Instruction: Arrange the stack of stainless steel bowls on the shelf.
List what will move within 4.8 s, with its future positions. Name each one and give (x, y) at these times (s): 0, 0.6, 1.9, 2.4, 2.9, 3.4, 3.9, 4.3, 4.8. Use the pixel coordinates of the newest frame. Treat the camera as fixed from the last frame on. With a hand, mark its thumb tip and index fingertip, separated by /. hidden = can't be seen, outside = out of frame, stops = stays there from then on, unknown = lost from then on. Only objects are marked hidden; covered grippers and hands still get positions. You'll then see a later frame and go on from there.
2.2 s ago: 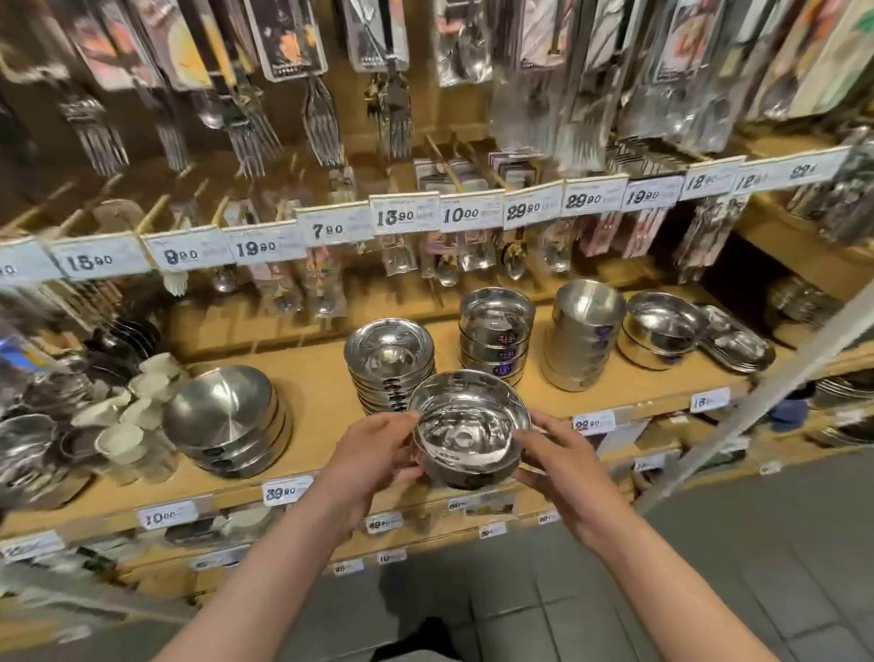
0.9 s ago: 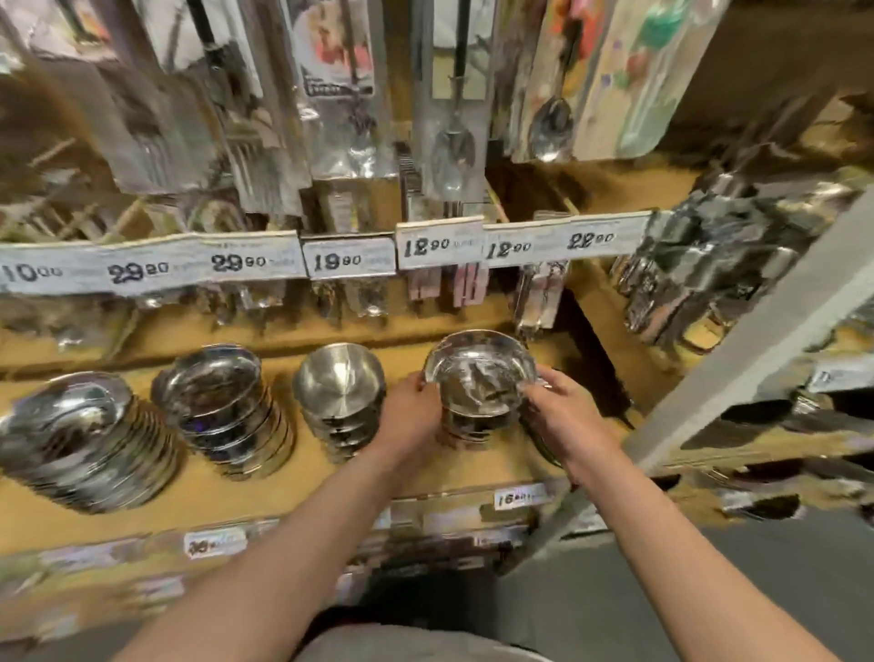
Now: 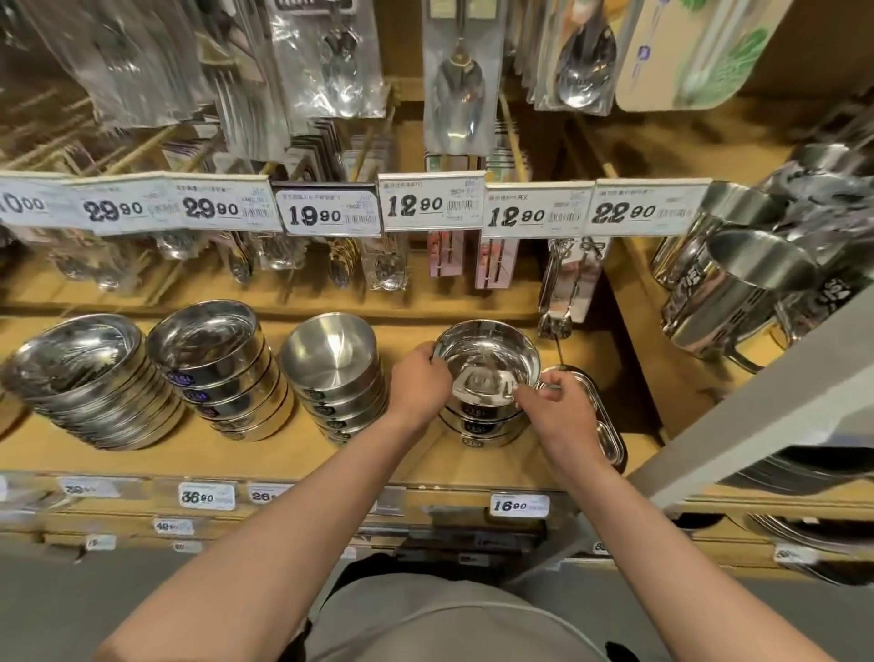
left hand: (432, 361)/(452, 357) (433, 359)/(451, 347) (428, 362)/(453, 376) (371, 378)/(389, 393) outside outside outside (53, 364)/(78, 375) (73, 358)/(96, 362)
right hand: (513, 385)/(536, 372) (515, 379)/(531, 362) (539, 363)/(529, 362) (527, 344)/(520, 330) (297, 418)/(277, 421) (197, 476)/(181, 469) (152, 426)/(162, 417) (149, 380)/(186, 382) (130, 388)/(143, 376)

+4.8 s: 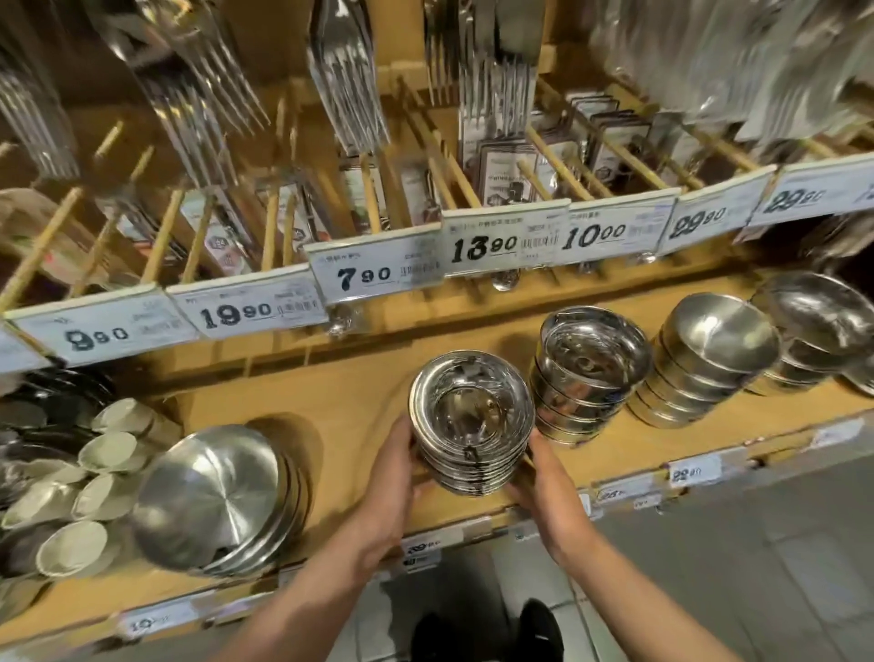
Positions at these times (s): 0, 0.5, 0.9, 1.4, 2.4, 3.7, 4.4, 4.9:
stack of small matte steel bowls: (703, 358) (703, 358) (703, 358) (703, 358) (703, 358) (703, 358) (703, 353) (709, 337)
left hand: (412, 410)/(440, 407) (407, 417)/(436, 411) (403, 417)/(435, 417) (463, 486)/(474, 501) (772, 398)/(796, 398) (568, 499)/(563, 472) (662, 425)/(637, 378) (684, 397)/(656, 361)
right hand: (524, 423)/(500, 409) (531, 437)/(509, 430) (547, 447)/(526, 444) (643, 477)/(622, 468) (863, 390)/(843, 387) (627, 445)/(609, 434) (705, 423)/(710, 371) (712, 397)/(717, 355)

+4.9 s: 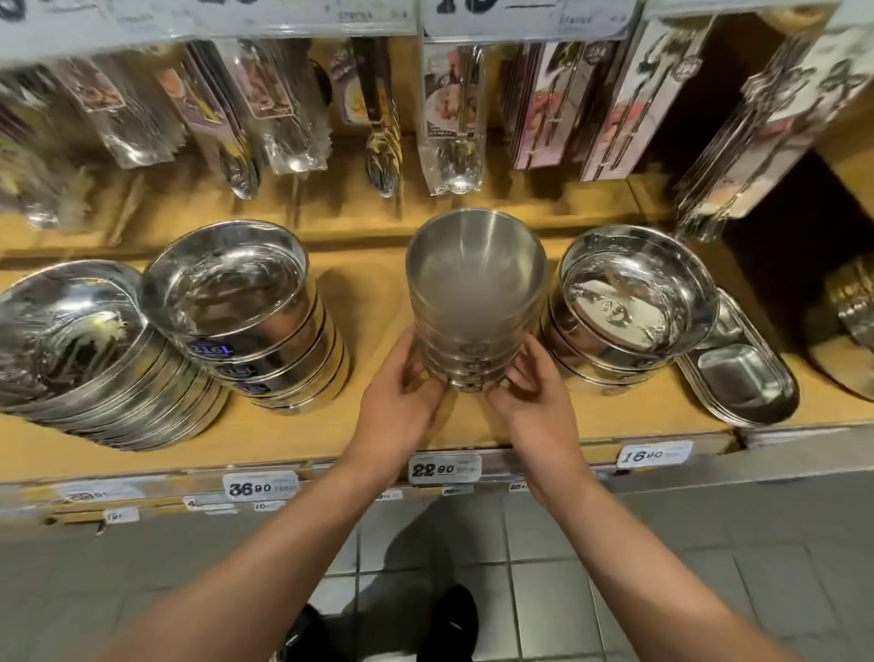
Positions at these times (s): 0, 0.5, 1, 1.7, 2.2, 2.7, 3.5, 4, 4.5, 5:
tall stack of shallow steel bowls: (102, 355) (102, 355) (102, 355) (102, 355) (102, 355) (101, 353) (175, 331) (188, 330) stops
stack of steel bowls with 316L stickers: (246, 315) (246, 315) (246, 315) (320, 302) (342, 302) stops
left hand: (441, 375)/(428, 323) (419, 412)/(412, 369) (260, 415)/(228, 363) (312, 394)/(306, 346) (307, 401)/(291, 354) (67, 442)/(62, 394) (156, 403)/(157, 346) (168, 423)/(156, 388) (416, 456)/(418, 443) (575, 348)/(552, 325)
right hand: (478, 380)/(515, 329) (470, 427)/(494, 385) (332, 402)/(364, 344) (349, 391)/(363, 339) (369, 426)/(376, 392) (188, 419)/(214, 360) (241, 407)/(258, 357) (305, 430)/(324, 390) (611, 458)/(605, 437) (706, 329)/(670, 315)

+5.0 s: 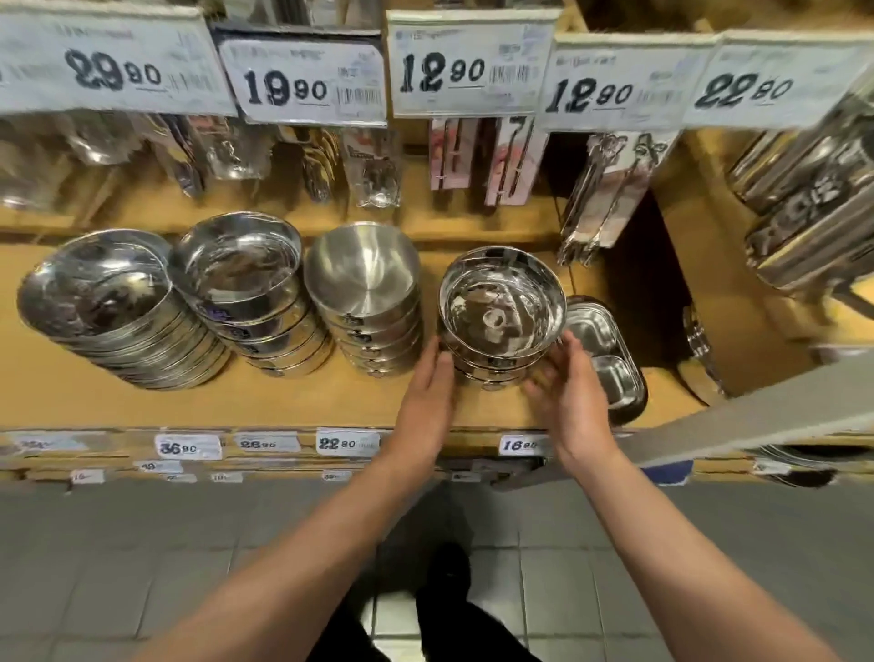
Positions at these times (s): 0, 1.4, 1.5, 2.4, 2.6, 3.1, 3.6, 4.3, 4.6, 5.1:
shiny steel bowl: (501, 306) (516, 354) (515, 370) outside outside outside outside outside stops
short stack of shiny steel bowls: (494, 371) (507, 422) (506, 443) outside outside outside outside outside stops
left hand: (447, 347)/(442, 327) (443, 346)/(482, 344) (437, 358)/(478, 356) outside outside outside outside/(1, 257) outside outside outside
right hand: (566, 339)/(546, 325) (581, 347)/(545, 334) (581, 362)/(545, 348) outside outside (36, 302)/outside (53, 244)/(54, 255) (31, 274)/(41, 273) outside outside

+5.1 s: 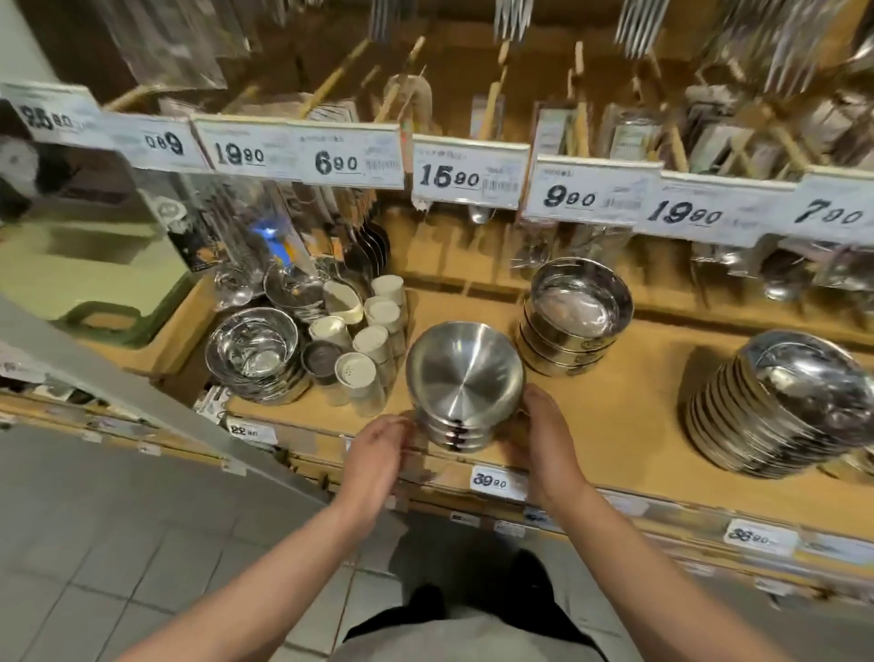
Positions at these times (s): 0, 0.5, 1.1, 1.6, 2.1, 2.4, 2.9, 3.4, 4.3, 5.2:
tall stack of shallow steel bowls: (781, 403) (781, 403) (781, 403) (781, 403) (781, 403) (781, 403) (781, 403) (781, 403) (800, 412) (814, 433)
stack of wide brushed steel bowls: (464, 384) (484, 390) (599, 416) (600, 410) stops
left hand: (399, 427)/(420, 427) (431, 370)/(458, 375) (560, 397)/(584, 400) (564, 420)/(580, 424) (754, 482)/(776, 488) (808, 542)/(827, 550) (776, 528)/(783, 525) (736, 504)/(740, 492) (739, 404)/(765, 403) (749, 388)/(763, 396)
right hand: (517, 387)/(492, 388) (540, 400)/(512, 394) (679, 432)/(647, 420) (733, 448)/(703, 433) outside outside outside outside/(846, 568) outside/(838, 418) outside/(839, 404)

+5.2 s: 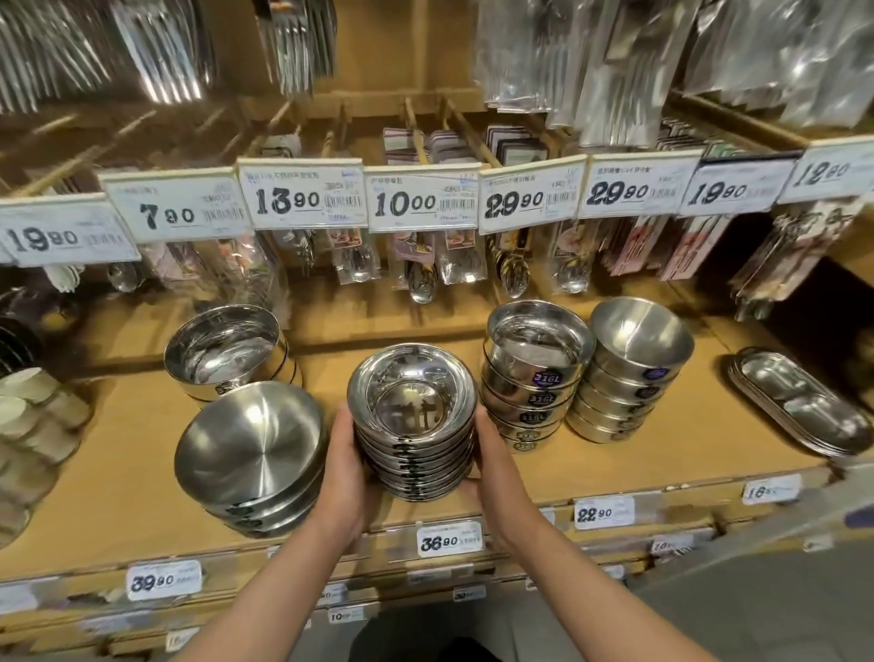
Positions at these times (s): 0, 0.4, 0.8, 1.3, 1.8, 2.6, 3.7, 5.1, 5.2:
tall stack of shallow steel bowls: (414, 419) (414, 431) (450, 458) (708, 562) (833, 399) (761, 347) (830, 384) hidden hidden
stack of wide brushed steel bowls: (254, 457) (254, 457) (254, 457) (254, 457) (254, 457) (254, 457) (254, 457) (325, 443) (345, 436)
left hand: (363, 392)/(409, 395) (353, 405)/(401, 402) (363, 425)/(406, 415) (593, 462)/(649, 466) (743, 371)/(756, 372) (681, 341)/(692, 339) (380, 522)/(402, 510) (249, 417)/(287, 421) (270, 411)/(308, 421)
right hand: (469, 402)/(455, 384) (476, 411)/(460, 396) (537, 436)/(497, 413) (827, 556)/(737, 505) outside/(812, 392) (776, 368)/(743, 355) (602, 469)/(578, 463) (374, 401)/(356, 411) (384, 399)/(366, 410)

